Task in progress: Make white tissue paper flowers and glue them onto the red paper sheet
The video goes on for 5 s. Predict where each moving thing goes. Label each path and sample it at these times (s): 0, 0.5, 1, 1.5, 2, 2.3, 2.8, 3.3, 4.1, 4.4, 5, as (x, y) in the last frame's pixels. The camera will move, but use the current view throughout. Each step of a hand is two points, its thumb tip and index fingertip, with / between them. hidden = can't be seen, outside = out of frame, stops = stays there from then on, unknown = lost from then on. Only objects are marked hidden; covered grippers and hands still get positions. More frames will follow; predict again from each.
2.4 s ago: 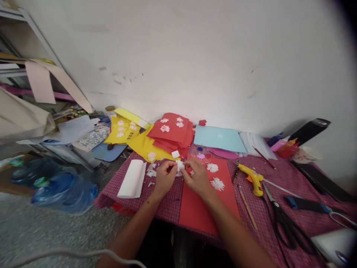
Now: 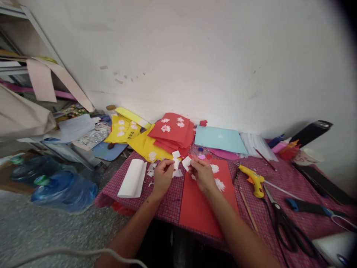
white tissue square stack: (176, 163) (180, 167) (180, 171) (181, 171) (177, 166) (168, 160) (179, 167) (179, 168) stops
thin white tissue square: (186, 163) (187, 162) (186, 163) (186, 164) (188, 161) (171, 174) hidden hidden hidden hidden hidden
left hand: (173, 165)/(175, 163) (176, 168)/(178, 165) (180, 169)/(181, 166) (175, 161)/(182, 167) (175, 163)/(175, 166) (166, 159)/(166, 162) (179, 166)/(180, 169) (176, 164)/(179, 170) (181, 168)/(182, 169) stops
right hand: (191, 161)/(191, 164) (191, 161)/(191, 164) (190, 162)/(190, 165) (190, 163)/(189, 166) (192, 161)/(191, 165) (182, 174)/(177, 173) (183, 171)/(181, 170) (184, 170)/(183, 171) (186, 167)/(185, 171) (186, 167)/(185, 171) (185, 169)/(182, 170)

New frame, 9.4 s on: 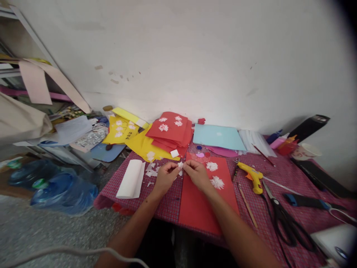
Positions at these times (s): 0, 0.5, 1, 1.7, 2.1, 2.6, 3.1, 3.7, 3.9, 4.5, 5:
white tissue square stack: (180, 168) (179, 167) (181, 168) (176, 164) (167, 159) (177, 153) (190, 155) (191, 157) stops
thin white tissue square: hidden hidden hidden (186, 163) (177, 174) stops
left hand: (180, 168)/(180, 169) (178, 167)/(179, 170) (180, 168)/(180, 171) (175, 164)/(175, 166) (165, 160)/(166, 161) (175, 153)/(175, 155) (189, 155)/(189, 156) (189, 157)/(189, 160) stops
right hand: (184, 165)/(186, 171) (182, 167)/(182, 168) (184, 166)/(185, 169) (190, 161)/(191, 165) (181, 170)/(178, 172) (192, 159)/(190, 159) (204, 154)/(202, 153) (197, 157)/(197, 160) (197, 158)/(197, 162) (196, 158)/(194, 160) (195, 158)/(194, 163)

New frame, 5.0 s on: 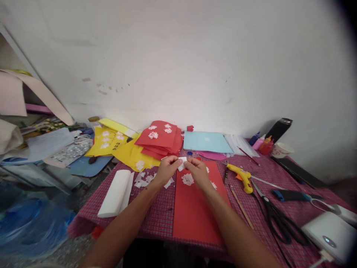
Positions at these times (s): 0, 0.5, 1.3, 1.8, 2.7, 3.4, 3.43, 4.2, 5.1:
white tissue square stack: (182, 163) (181, 162) (181, 162) (182, 163) (181, 163) (182, 163) (183, 163) (171, 163) (176, 173)
left hand: (182, 160)/(181, 165) (180, 160)/(179, 164) (181, 160)/(180, 165) (182, 160)/(180, 165) (181, 160)/(180, 164) (181, 160)/(180, 163) (181, 160)/(180, 163) (174, 156)/(175, 156) (182, 162)/(184, 163)

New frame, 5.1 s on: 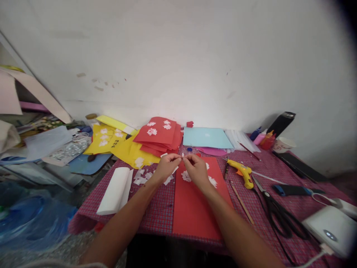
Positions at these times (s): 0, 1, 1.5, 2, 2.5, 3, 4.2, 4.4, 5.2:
left hand: (181, 159)/(183, 159) (181, 157)/(181, 163) (181, 158)/(181, 163) (180, 158)/(180, 164) (181, 158)/(179, 164) (182, 158)/(180, 164) (180, 157)/(176, 161) (180, 157)/(176, 161) (182, 160)/(183, 159)
right hand: (185, 159)/(184, 163) (184, 158)/(184, 161) (184, 158)/(185, 161) (184, 158)/(185, 162) (183, 159)/(184, 162) (183, 158)/(185, 162) (186, 161)/(183, 156) (186, 161)/(185, 153) (184, 161)/(187, 167)

